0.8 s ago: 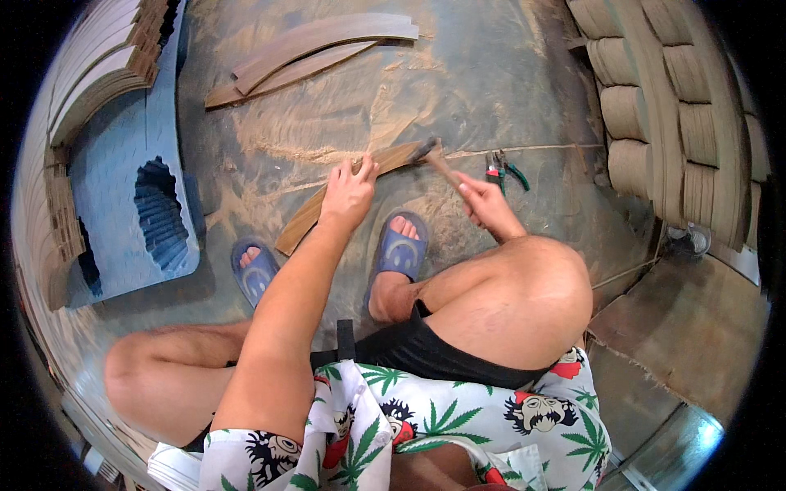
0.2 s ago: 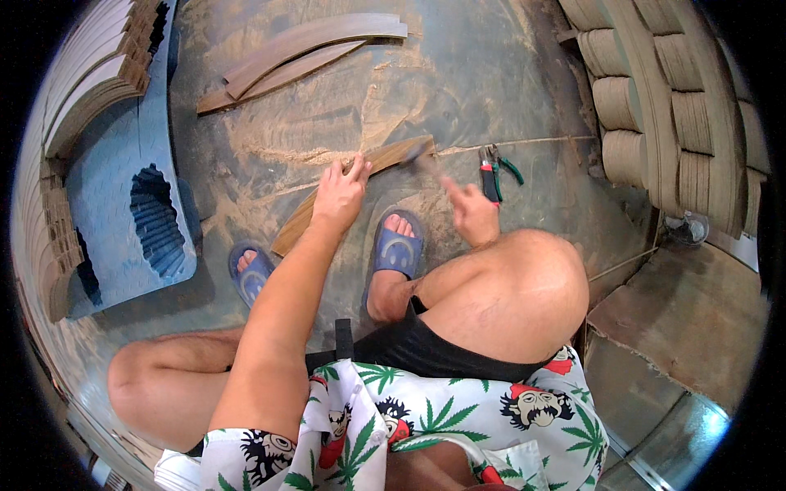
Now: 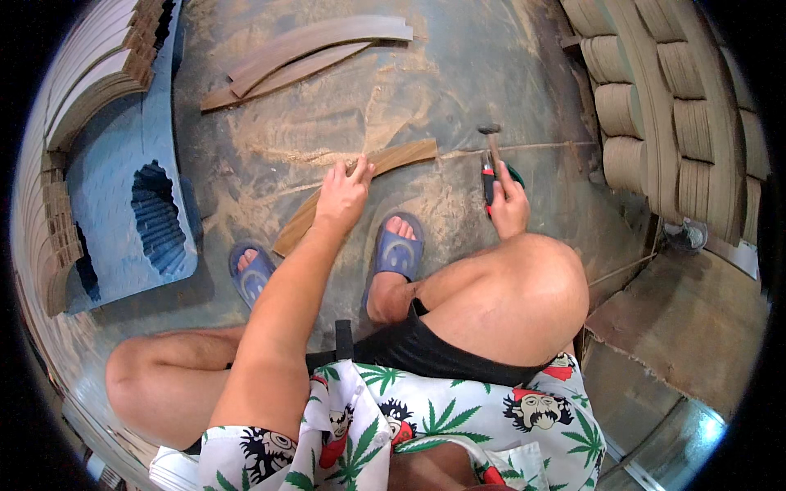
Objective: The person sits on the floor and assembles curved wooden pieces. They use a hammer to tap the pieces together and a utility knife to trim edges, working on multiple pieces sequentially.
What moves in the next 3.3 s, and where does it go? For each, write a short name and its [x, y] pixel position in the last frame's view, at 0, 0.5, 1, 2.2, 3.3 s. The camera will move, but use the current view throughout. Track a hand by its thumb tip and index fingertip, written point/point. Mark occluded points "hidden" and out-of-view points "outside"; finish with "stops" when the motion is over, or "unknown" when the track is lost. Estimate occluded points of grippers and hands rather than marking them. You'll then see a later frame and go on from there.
wooden-handled hammer: [496, 160] [495, 171] [464, 168] [471, 157] [409, 194]
right hand: [495, 185]/[498, 164] [485, 195]/[490, 172] [463, 192]/[466, 171] [476, 183]/[478, 168] [431, 219]/[420, 197]

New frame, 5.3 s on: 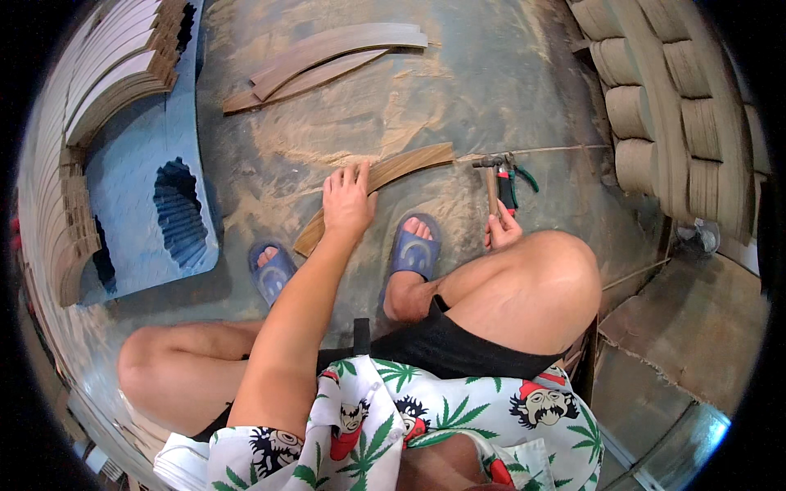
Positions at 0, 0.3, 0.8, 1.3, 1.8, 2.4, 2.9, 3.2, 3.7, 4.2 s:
curved wooden slat: [366, 182] [362, 185] [390, 169] [390, 171] [403, 166] [400, 172] [398, 170] [402, 170] stops
wooden-handled hammer: [493, 193] [467, 200] stops
red and black utility knife: [506, 190] [506, 188] [509, 185] [474, 183] [414, 182] [474, 146] [494, 140] [510, 146] [433, 191] [431, 187]
left hand: [372, 195]/[366, 164] [349, 208]/[339, 180] [381, 190]/[377, 164] [380, 187]/[373, 175] [393, 187]/[382, 183] [386, 191]/[374, 189] [381, 195]/[366, 194] [381, 195]/[365, 197] [389, 192]/[393, 195] [383, 193]/[395, 186]
right hand: [491, 215]/[495, 199] [501, 206]/[515, 192] [508, 199]/[522, 181] [491, 189]/[500, 175] [431, 195]/[419, 169] [467, 161]/[464, 143] [486, 145]/[484, 133] [500, 143]/[497, 136] [435, 206]/[429, 183] [439, 201]/[429, 179]

